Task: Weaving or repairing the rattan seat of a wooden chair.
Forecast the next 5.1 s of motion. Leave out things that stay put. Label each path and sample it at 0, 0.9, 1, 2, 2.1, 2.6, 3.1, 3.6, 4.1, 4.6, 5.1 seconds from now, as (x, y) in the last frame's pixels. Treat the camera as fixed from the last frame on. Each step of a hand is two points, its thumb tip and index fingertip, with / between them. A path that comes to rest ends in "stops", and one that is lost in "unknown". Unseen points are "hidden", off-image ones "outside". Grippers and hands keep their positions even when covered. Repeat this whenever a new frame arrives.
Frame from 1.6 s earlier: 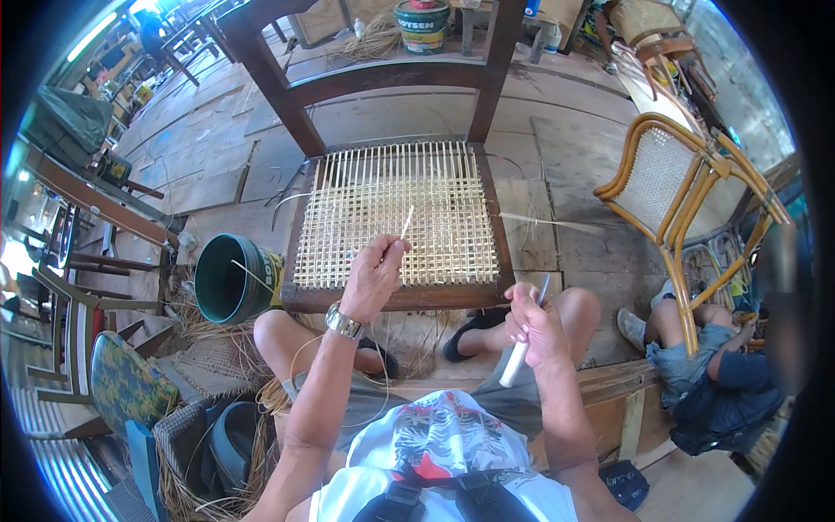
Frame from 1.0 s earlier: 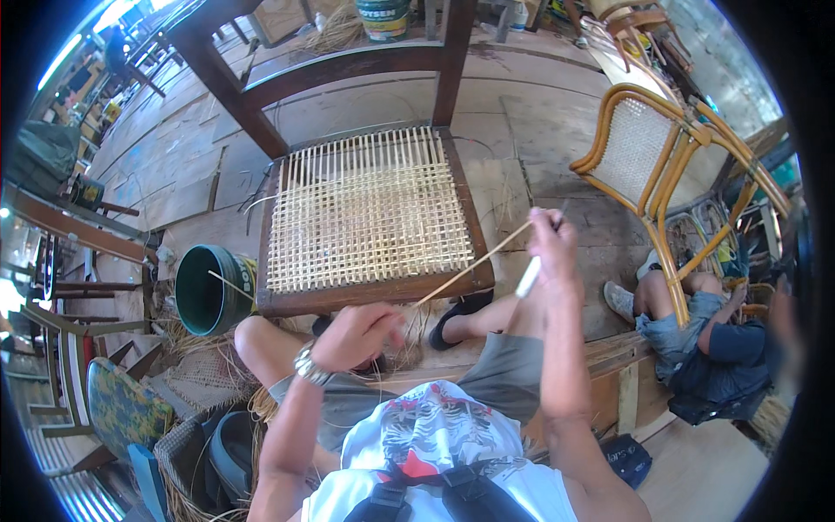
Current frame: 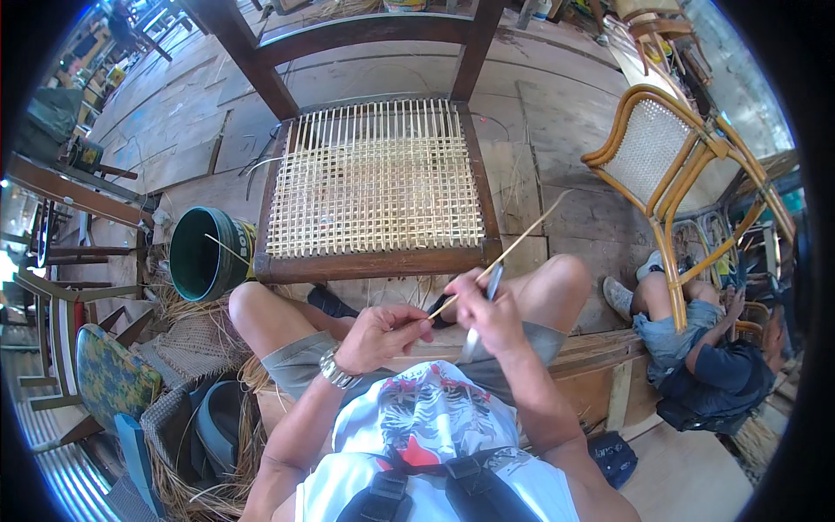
long thin rattan strand: (493, 265) (373, 309) (366, 310) (552, 354) (550, 354) (536, 326) (423, 241) (358, 273) (347, 227) (360, 224) (389, 229)
white-handled knife: (480, 317) (639, 252) (642, 255) (586, 368) (589, 367) (606, 362) hidden hidden hidden hidden hidden
left hand: (426, 324)/(427, 328) (170, 372)/(169, 377) (163, 370)/(163, 374) (515, 367)/(512, 358) (510, 372)/(507, 375) (486, 358)/(487, 361) (417, 284)/(417, 284) (278, 242)/(279, 245) (196, 200)/(196, 196) (202, 188)/(207, 186) (184, 206)/(189, 201)
right hand: (469, 280)/(455, 283) (638, 201)/(637, 213) (643, 204)/(641, 216) (599, 319)/(589, 335) (603, 318)/(592, 333) (633, 311)/(622, 319) (559, 401)/(574, 393) (438, 306)/(434, 319) (622, 302)/(623, 307) (630, 307)/(631, 312) (669, 295)/(671, 301)

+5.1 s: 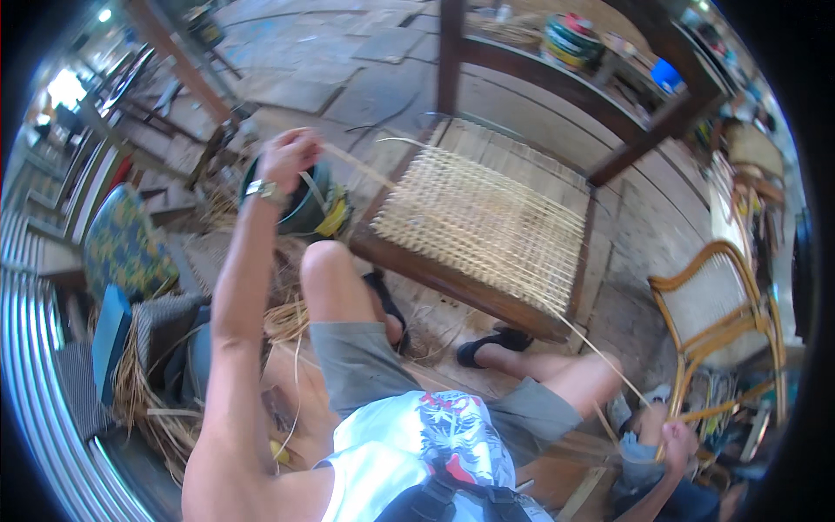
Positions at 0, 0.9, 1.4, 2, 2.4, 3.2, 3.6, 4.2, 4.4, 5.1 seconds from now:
dark wooden chair with woven rattan seat: (493, 206) (498, 193) (500, 195) (521, 238) (514, 217) (522, 243) stops
long thin rattan strand: (502, 268) (444, 368) (439, 371) (481, 420) (499, 379) (578, 404) (605, 412) (625, 251) (626, 296) (586, 415)
left hand: (307, 133)/(311, 132) (371, 191)/(366, 193) (363, 191)/(363, 201) (396, 266)/(398, 277) (406, 244)/(413, 248) (428, 189)/(444, 189) (408, 217)/(413, 237) (340, 196)/(336, 202) (373, 203)/(368, 203) (493, 311)/(502, 289)
right hand: (668, 426)/(666, 432) (582, 305)/(576, 311) (584, 306)/(578, 310) (614, 344)/(608, 349) (644, 306)/(670, 303) (781, 201)/(778, 190) (665, 280)/(661, 285) (592, 255)/(584, 256) (654, 294)/(651, 298) (629, 354)/(626, 349)

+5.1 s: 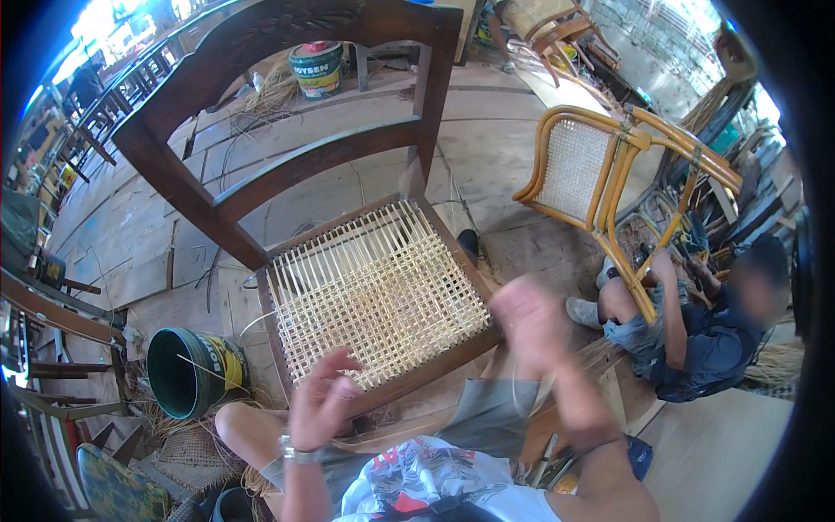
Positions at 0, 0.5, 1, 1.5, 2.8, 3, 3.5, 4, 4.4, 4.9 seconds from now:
long thin rattan strand: (515, 385) (360, 389) (385, 452) (461, 440) (534, 316) (518, 326) (474, 290) (530, 287) (475, 288) (476, 284)
left hand: (350, 380)/(348, 354) (179, 430)/(180, 422) (161, 484)/(160, 501) (337, 312)/(317, 279) (501, 349)/(477, 282) (524, 349)/(526, 312) (481, 317)/(493, 323) (416, 299)/(400, 275) (321, 298)/(303, 282) (319, 297)/(299, 284)
right hand: (511, 304)/(505, 303) (508, 330)/(509, 328) (564, 378)/(572, 378) (440, 241)/(431, 244) (588, 311)/(590, 306) (555, 323)/(555, 314) (482, 266)/(474, 249) (485, 227)/(479, 224) (440, 251)/(429, 245) (439, 254)/(424, 244)

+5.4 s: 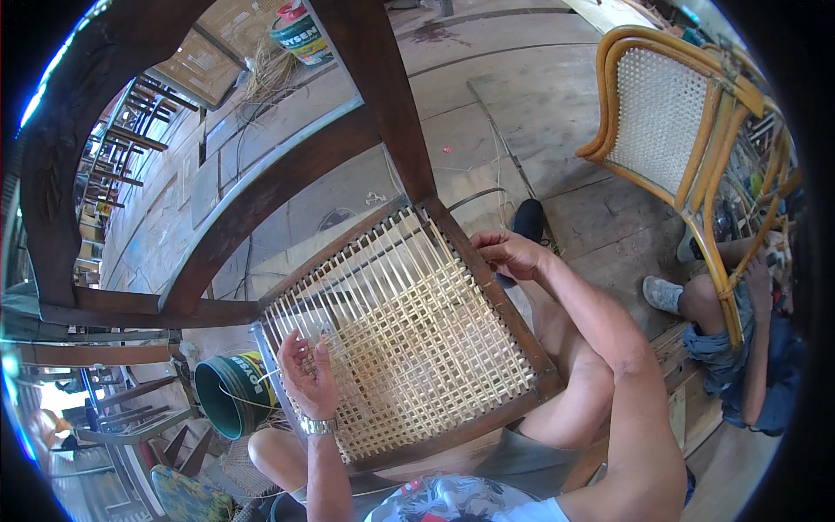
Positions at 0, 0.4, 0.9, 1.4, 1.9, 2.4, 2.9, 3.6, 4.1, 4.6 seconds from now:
long thin rattan strand: (522, 300) (522, 303) (524, 306) (523, 308) (526, 308) (461, 244) (532, 221) (204, 371) (428, 319) (409, 322)
left hand: (320, 347)/(296, 333) (321, 346)/(296, 332) (321, 346)/(294, 331) (323, 345)/(294, 329) (438, 289)/(409, 254) (456, 252)/(442, 237) (415, 236)/(408, 246) (96, 463)/(100, 473) (369, 345)/(395, 323) (354, 379)/(364, 380)
right hand: (477, 253)/(465, 248) (470, 244)/(460, 240) (470, 259)/(459, 252) (470, 258)/(460, 254) (469, 257)/(456, 253) (458, 260)/(446, 256) (603, 175)/(602, 197) (491, 210)/(478, 224) (456, 229)/(454, 225) (458, 234)/(447, 247)

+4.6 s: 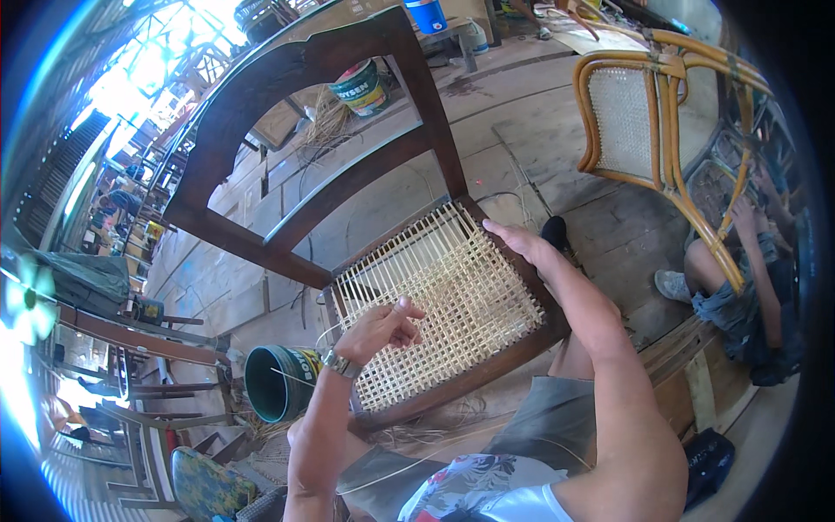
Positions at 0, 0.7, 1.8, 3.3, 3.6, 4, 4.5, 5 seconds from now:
dark wooden chair with woven rattan seat: (425, 287) (428, 303) (432, 307) stops
long thin rattan strand: (450, 268) (424, 302) (442, 293) (648, 184) (710, 262) (647, 370) (499, 217) (499, 217)
left hand: (409, 308)/(415, 321) (338, 311)/(334, 320) (333, 316)/(326, 330) (523, 296)/(499, 244) (557, 296)/(549, 273) stops
right hand: (484, 224)/(478, 239) (506, 256)/(494, 263) (509, 247)/(519, 250) unknown

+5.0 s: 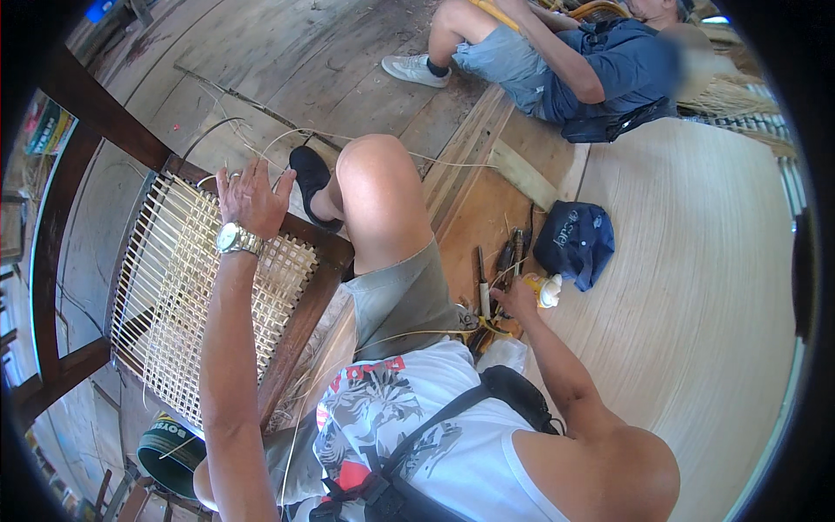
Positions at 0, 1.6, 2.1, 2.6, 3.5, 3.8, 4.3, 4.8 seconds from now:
small dark pointed tool: hidden hidden hidden hidden hidden hidden (378, 243) (199, 228)
left hand: (289, 174)/(262, 163) (171, 317)/(144, 292) (310, 492)/(301, 494) (269, 460)/(265, 460) (280, 462)/(276, 461) (284, 478)/(280, 477) (295, 289)/(239, 250) (210, 238)/(230, 236)
right hand: (496, 291)/(510, 288) (498, 219)/(496, 217) (365, 122)/(365, 110) (497, 306)/(501, 306) (470, 337)/(463, 323) (483, 298)/(480, 288) (346, 223)/(359, 208) (183, 215)/(197, 208)

